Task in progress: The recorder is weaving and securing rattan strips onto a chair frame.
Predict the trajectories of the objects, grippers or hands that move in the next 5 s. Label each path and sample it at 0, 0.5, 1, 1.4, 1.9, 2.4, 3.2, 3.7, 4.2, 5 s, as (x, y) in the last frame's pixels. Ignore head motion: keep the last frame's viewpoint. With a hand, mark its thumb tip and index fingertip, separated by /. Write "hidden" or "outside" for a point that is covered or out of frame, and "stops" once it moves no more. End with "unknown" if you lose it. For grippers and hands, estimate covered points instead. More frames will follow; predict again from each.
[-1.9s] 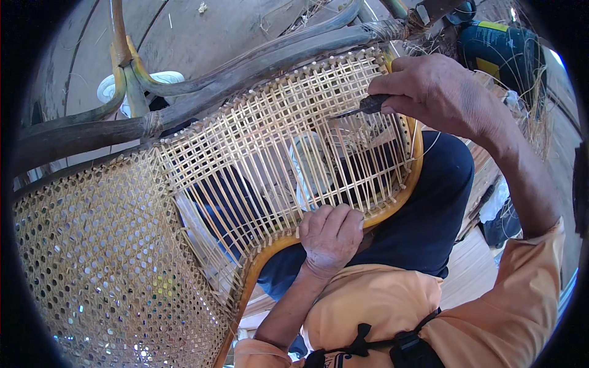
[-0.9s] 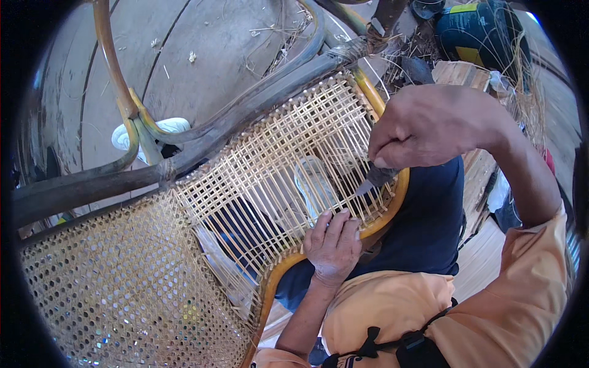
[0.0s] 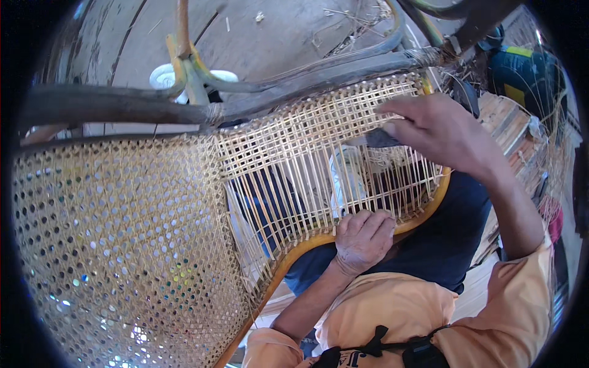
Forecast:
knife with dark handle: (373, 139) (368, 198) (350, 169) (338, 174) (332, 201) (352, 128) (343, 186) (333, 197) (440, 92) (409, 146)
left hand: (387, 229)/(390, 221) (390, 237)/(395, 229) (392, 235)/(396, 226) (392, 236)/(394, 227) (391, 236)/(394, 226) (390, 236)/(393, 227) (394, 232)/(396, 225) (394, 236)/(398, 226) (394, 235)/(397, 220) (367, 151)/(365, 137)
right hand: (385, 123)/(384, 114) (388, 180)/(388, 171) (373, 159)/(367, 150) (349, 166)/(350, 157) (337, 166)/(339, 157) (379, 129)/(381, 124) (356, 159)/(358, 153) (348, 169)/(351, 163) (465, 119)/(457, 101) (420, 162)/(425, 150)

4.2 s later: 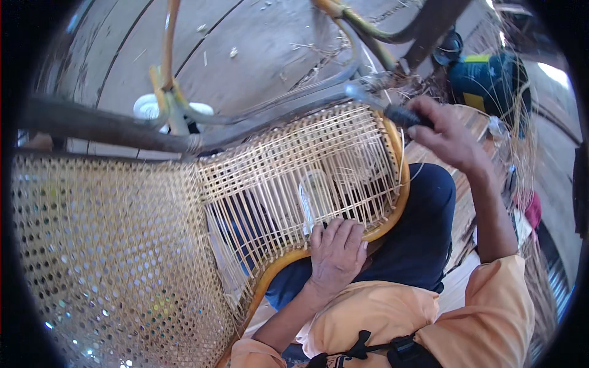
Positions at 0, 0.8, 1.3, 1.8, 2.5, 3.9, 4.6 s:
knife with dark handle: (391, 110) (367, 163) (359, 168) (369, 163) (370, 163) (402, 157) (390, 153)
left hand: (363, 245)/(364, 230) (330, 171)/(327, 159) (337, 173)/(328, 161) (345, 161)/(334, 160) (337, 163)/(312, 142) (361, 194)/(359, 176) (377, 180)/(367, 154)
right hand: (416, 131)/(408, 116) (378, 175)/(383, 164) (369, 180)/(374, 176) (378, 175)/(387, 176) (380, 176)/(385, 173) (416, 173)/(418, 156) (401, 163)/(408, 168)

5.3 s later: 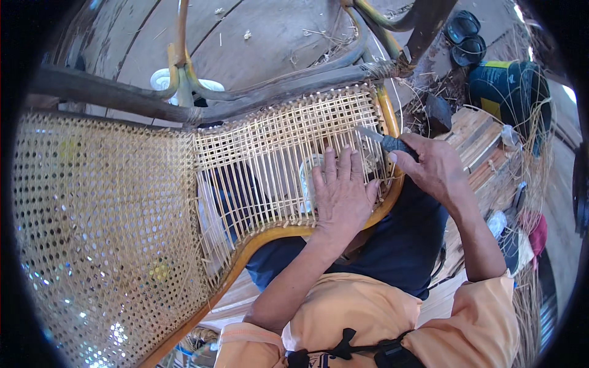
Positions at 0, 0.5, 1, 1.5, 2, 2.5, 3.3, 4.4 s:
knife with dark handle: (387, 142) (362, 140) (352, 132) (361, 130) (321, 137) (304, 144) (352, 144) (463, 230)
left hand: (373, 182)/(353, 153) (375, 169)/(347, 143) (377, 168)/(347, 141) (374, 195)/(351, 166) (310, 186)/(307, 167) (306, 150)/(288, 145) (315, 168)/(304, 152) (357, 235)/(356, 210)
right hand: (397, 154)/(407, 151) (385, 142)/(398, 137) (380, 134)/(394, 126) (389, 138)/(393, 118) (356, 133)/(368, 125) (340, 135)/(354, 136) (380, 144)/(384, 142) (459, 227)/(461, 220)

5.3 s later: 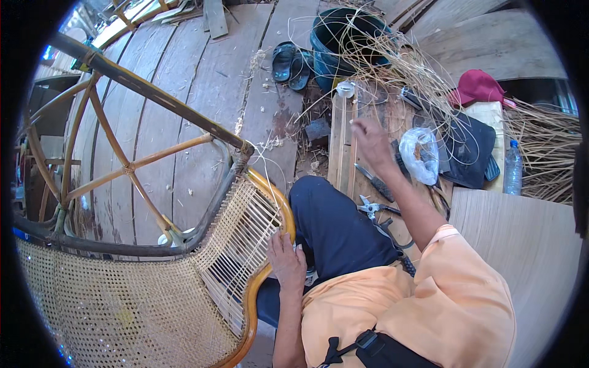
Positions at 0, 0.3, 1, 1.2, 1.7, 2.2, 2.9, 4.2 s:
long thin rattan strip: hidden (370, 90) (336, 126) (353, 90) (356, 81) (360, 96) (373, 143) (337, 196)
left hand: (297, 249)/(286, 235) (300, 247)/(288, 232) (301, 245)/(290, 231) (301, 247)/(289, 232) (299, 247)/(290, 233) (295, 248)/(285, 232) (333, 227)/(327, 207) (282, 294)/(288, 291)
right hand: (355, 125)/(355, 127) (378, 96)/(382, 92) (353, 131)/(353, 129) (365, 90)/(364, 88) (356, 89)/(354, 86) (356, 104)/(353, 104) (368, 165)/(364, 173) (387, 99)/(381, 99)

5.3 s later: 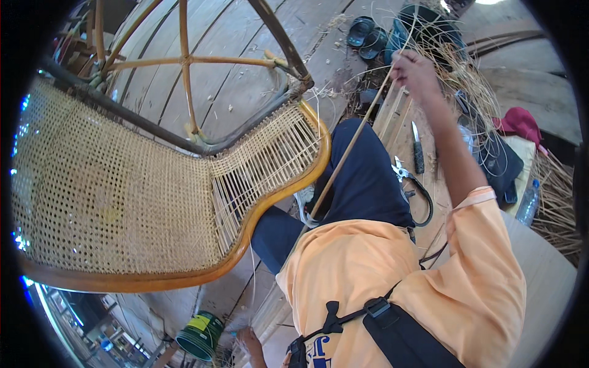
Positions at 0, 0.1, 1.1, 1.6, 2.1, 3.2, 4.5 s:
long thin rattan strip: (345, 156) (344, 160) (306, 197) (311, 175) (520, 100) (335, 179) (523, 65)
left hand: (252, 329)/(251, 330) (252, 334)/(251, 335) (287, 243)/(290, 247) (254, 290)/(250, 289) (279, 260)/(275, 249) (230, 175)/(227, 167) (70, 187)/(76, 135)
right hand: (391, 54)/(388, 55) (396, 42)/(393, 44) (320, 147)/(320, 155) (364, 59)/(359, 62) (515, 109)/(513, 113) (429, 154)/(428, 159) (520, 68)/(519, 66)

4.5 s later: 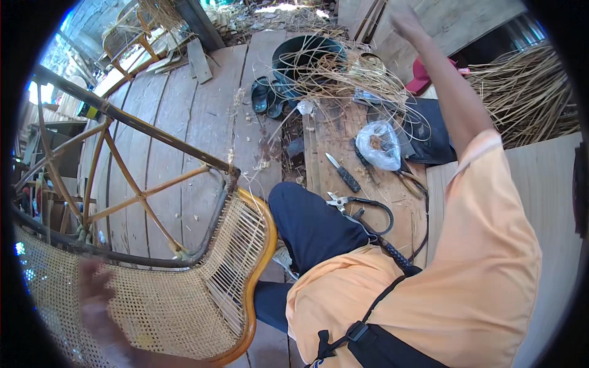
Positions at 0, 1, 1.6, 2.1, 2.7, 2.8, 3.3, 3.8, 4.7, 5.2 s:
long thin rattan strip: (391, 18) (415, 85) hidden hidden hidden hidden hidden hidden hidden hidden
long thin rattan strip: hidden hidden (334, 113) (333, 132) (337, 200) (341, 197) (306, 217) (310, 231) (289, 193) (288, 236)
left hand: (102, 306)/(93, 278) (257, 277)/(253, 266) (296, 287)/(291, 278) (305, 260)/(299, 250) (340, 226)/(336, 212) (334, 232)/(330, 223) (294, 297)/(293, 300) (285, 364)/(289, 367) (269, 270)/(249, 264) (275, 300)/(274, 301)
right hand: (391, 24)/(389, 23) (429, 76)/(427, 70) (337, 124)/(342, 123) (343, 150)/(343, 155) (349, 206)/(348, 202) (354, 174)/(354, 174) (311, 112)/(308, 116) (320, 105)/(316, 112) (282, 197)/(287, 205) (299, 170)/(303, 174)

